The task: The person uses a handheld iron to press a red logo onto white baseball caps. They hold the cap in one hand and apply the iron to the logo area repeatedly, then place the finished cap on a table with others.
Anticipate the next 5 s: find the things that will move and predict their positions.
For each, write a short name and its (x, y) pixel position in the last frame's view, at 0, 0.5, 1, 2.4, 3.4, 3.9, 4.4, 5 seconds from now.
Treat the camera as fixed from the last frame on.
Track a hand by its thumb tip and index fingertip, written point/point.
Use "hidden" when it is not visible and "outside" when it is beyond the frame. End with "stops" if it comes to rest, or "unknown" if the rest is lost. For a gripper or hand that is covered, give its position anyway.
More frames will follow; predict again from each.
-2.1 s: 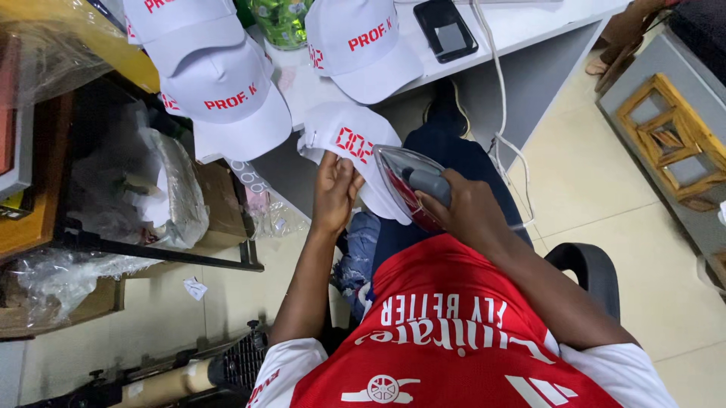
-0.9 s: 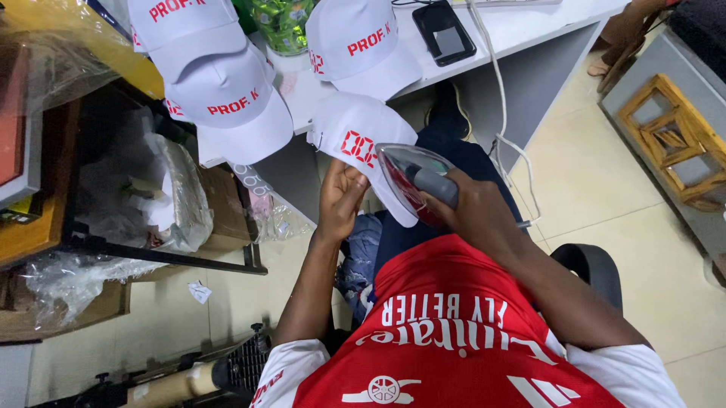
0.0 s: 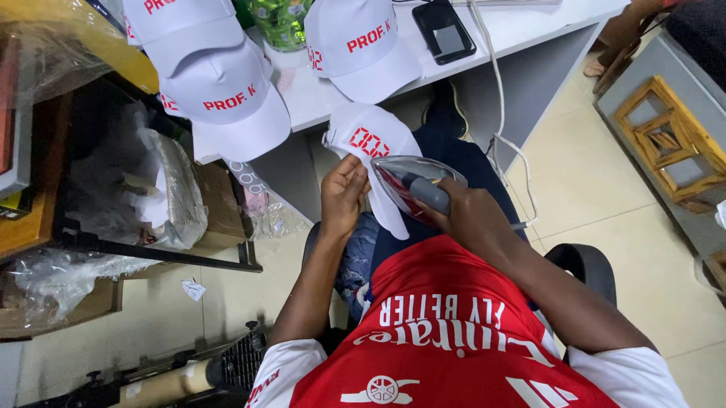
red and grey clothes iron: (416, 188) (418, 188) (415, 183) (408, 188) (411, 192) (412, 189) (409, 209) (440, 208)
white cap with red lettering: (372, 152) (374, 152) (370, 148) (372, 152) (375, 156) (378, 147) (362, 125) (374, 39)
left hand: (364, 165)/(368, 146) (366, 166)/(370, 148) (367, 164)/(370, 144) (345, 161)/(382, 153) (350, 160)/(373, 188) (343, 161)/(388, 155) (366, 180)/(380, 184) (399, 177)/(406, 178)
right hand: (419, 209)/(437, 194) (420, 209)/(436, 194) (414, 202)/(436, 189) (408, 205)/(425, 190) (410, 206)/(427, 189) (410, 205)/(432, 188) (410, 222)/(424, 204) (439, 213)/(454, 193)

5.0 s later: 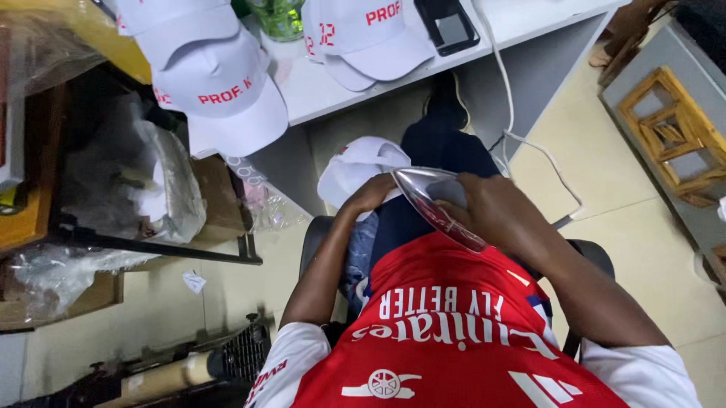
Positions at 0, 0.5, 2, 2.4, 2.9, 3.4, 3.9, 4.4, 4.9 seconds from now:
red and grey clothes iron: (440, 204) (460, 180) (453, 184) (437, 190) (429, 188) (437, 186) (435, 190) (425, 189) (428, 190)
white cap with red lettering: (361, 170) (384, 157) (382, 178) (375, 171) (376, 160) (374, 155) (376, 157) (374, 152) (384, 157)
left hand: (398, 171)/(406, 172) (378, 172)/(370, 140) (363, 180)/(371, 163) (361, 162)/(370, 160) (357, 162)/(369, 149) (354, 167)/(363, 145) (355, 174)/(361, 147) (346, 162)/(371, 140) (363, 176)/(387, 174)
right hand: (438, 209)/(454, 189) (465, 187)/(484, 179) (459, 189)/(476, 185) (444, 195)/(456, 188) (432, 209)/(448, 191) (438, 206)/(457, 188) (434, 213)/(452, 198) (425, 206)/(443, 191) (432, 206)/(451, 187)

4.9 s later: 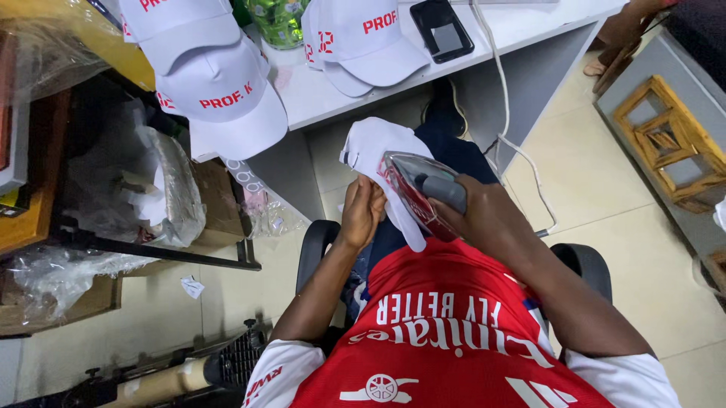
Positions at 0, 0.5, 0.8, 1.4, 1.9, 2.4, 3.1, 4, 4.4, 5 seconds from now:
red and grey clothes iron: (425, 192) (426, 196) (430, 187) (427, 189) (435, 190) (435, 190) (426, 190) (439, 186) (424, 191) (416, 192)
left hand: (362, 180)/(386, 177) (379, 173)/(392, 191) (373, 174)/(381, 191) (357, 175)/(381, 164) (381, 183)/(382, 153) (378, 181)/(373, 151) (391, 194)/(391, 160) (369, 173)/(371, 155) (368, 170)/(373, 170) (330, 166)/(387, 152)
right hand: (429, 207)/(448, 188) (434, 206)/(450, 193) (436, 202)/(454, 191) (431, 204)/(449, 186) (441, 205)/(458, 187) (436, 203)/(455, 190) (429, 211)/(444, 192) (441, 200)/(462, 186) (424, 207)/(439, 191) (416, 210)/(429, 195)

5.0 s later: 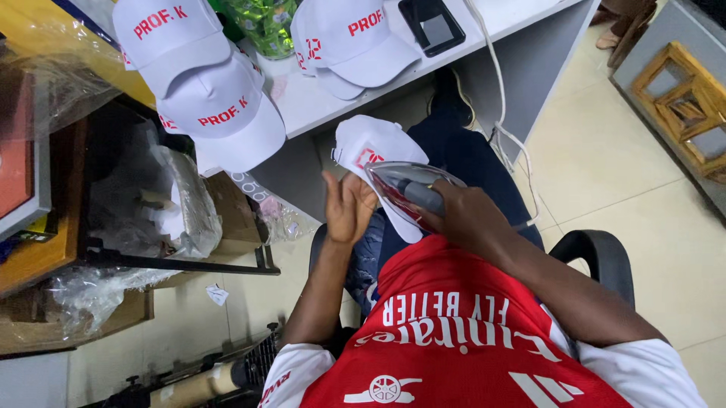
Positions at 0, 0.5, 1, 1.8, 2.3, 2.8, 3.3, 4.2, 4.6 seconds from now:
red and grey clothes iron: (413, 193) (414, 192) (417, 185) (550, 53) (525, 32) (496, 7) stops
white cap with red lettering: (379, 158) (380, 154) (372, 159) (395, 170) (412, 174) (415, 172) (407, 176) (416, 182) (398, 167)
left hand: (324, 173)/(380, 155) (325, 178)/(381, 148) (328, 177)/(385, 159) (360, 171)/(386, 163) (377, 176)/(402, 168) (386, 182)/(401, 155) (403, 194)/(403, 153) (415, 188)/(414, 160) (408, 183)/(406, 160)
right hand: (414, 210)/(427, 194) (416, 212)/(434, 195) (413, 205)/(434, 185) (594, 40)/(597, 44) unknown

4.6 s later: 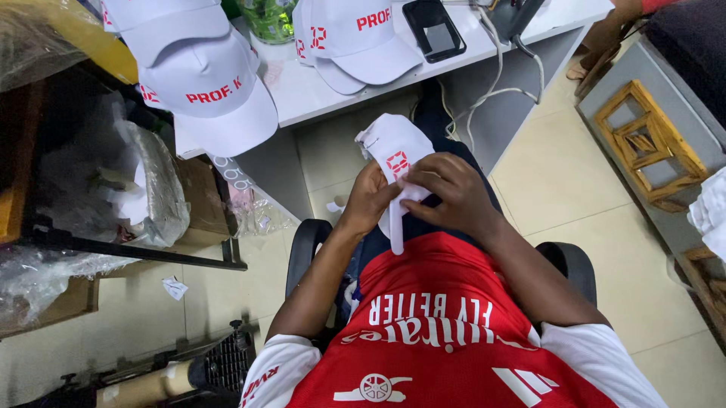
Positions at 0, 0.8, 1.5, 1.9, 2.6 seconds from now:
left hand: (405, 182)/(405, 159) (373, 182)/(394, 152) (372, 186)/(398, 155) (385, 172)/(393, 152) (398, 175)/(398, 162)
right hand: (401, 198)/(408, 180) (401, 180)/(407, 168) (420, 166)/(422, 169) (416, 168)/(429, 158) outside

